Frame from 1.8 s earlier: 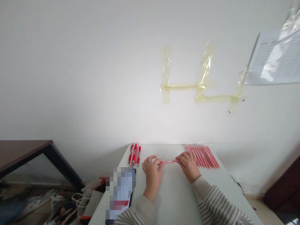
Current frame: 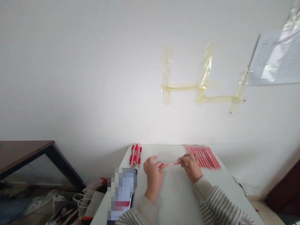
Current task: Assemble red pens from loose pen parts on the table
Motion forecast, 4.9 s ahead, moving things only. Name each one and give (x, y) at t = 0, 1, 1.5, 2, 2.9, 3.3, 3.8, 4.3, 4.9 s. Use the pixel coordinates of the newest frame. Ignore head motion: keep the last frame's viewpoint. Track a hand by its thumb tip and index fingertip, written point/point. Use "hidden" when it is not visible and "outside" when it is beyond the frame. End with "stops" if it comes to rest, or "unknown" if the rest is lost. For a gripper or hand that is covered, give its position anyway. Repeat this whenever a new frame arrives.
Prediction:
right hand: (178, 160)/(177, 162) (178, 163)/(177, 161) (177, 163)/(176, 162) (178, 161)/(176, 159) stops

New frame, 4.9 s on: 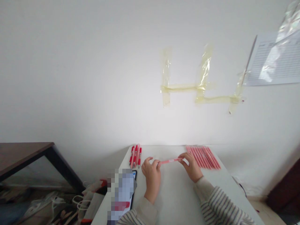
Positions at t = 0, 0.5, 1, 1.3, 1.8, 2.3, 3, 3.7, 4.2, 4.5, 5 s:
pink pen: (171, 161) (176, 162) (184, 162) (186, 164) (185, 166) (185, 165) (185, 166) (185, 166) (184, 166) (184, 162) (205, 149)
left hand: (158, 163)/(159, 162) (166, 167)/(166, 168) (164, 169)/(163, 164) stops
right hand: (179, 159)/(178, 159) (183, 156)/(183, 155) (189, 152)/(188, 152) (191, 151)/(190, 153) (191, 152)/(191, 157) (192, 152)/(191, 157) (191, 152)/(191, 157) (191, 152)/(190, 157) (191, 152)/(189, 157) (186, 156)/(185, 152) (201, 149)/(201, 147)

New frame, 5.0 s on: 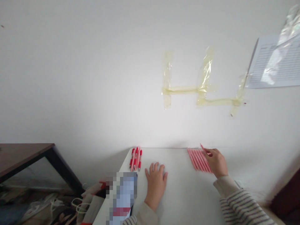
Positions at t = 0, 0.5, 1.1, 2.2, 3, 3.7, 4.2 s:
pink pen: (207, 153) (209, 152) (212, 152) (217, 161) stops
red click pen: (140, 159) (140, 159) (140, 159) (140, 159) (140, 157) (152, 159) (168, 167)
left hand: (165, 173)/(164, 166) (165, 173)/(164, 166) (164, 173)/(164, 167) (165, 174)/(165, 167) (140, 162)/(138, 159) (149, 168)/(149, 165) (160, 172)/(160, 169)
right hand: (203, 151)/(203, 150) (206, 154)/(207, 154) (206, 154)/(206, 154) (176, 173)/(171, 166) (177, 174)/(172, 166) (177, 174)/(172, 167) (182, 168)/(175, 163)

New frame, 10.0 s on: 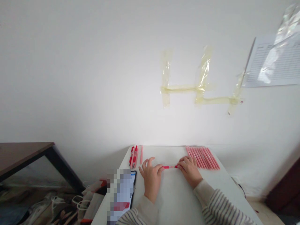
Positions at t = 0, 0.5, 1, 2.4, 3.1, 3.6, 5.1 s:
left hand: (161, 168)/(163, 167) (161, 168)/(163, 167) (161, 168)/(163, 167) (161, 169)/(163, 167) (161, 169)/(163, 167) (161, 171)/(163, 168) (156, 170)/(157, 168)

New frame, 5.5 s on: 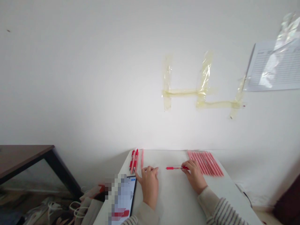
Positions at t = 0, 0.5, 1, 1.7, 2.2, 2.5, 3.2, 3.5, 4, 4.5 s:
clear pen barrel with red grip: hidden hidden hidden hidden hidden hidden (167, 170) (164, 166) (158, 166) (152, 168)
left hand: (154, 173)/(159, 168) (154, 172)/(159, 167) (156, 172)/(157, 170) (157, 170)/(158, 168) (156, 169)/(157, 166) (161, 171)/(162, 165) (163, 172)/(164, 169) (160, 168)/(160, 166) (156, 166)/(156, 164) (151, 169)/(152, 167)

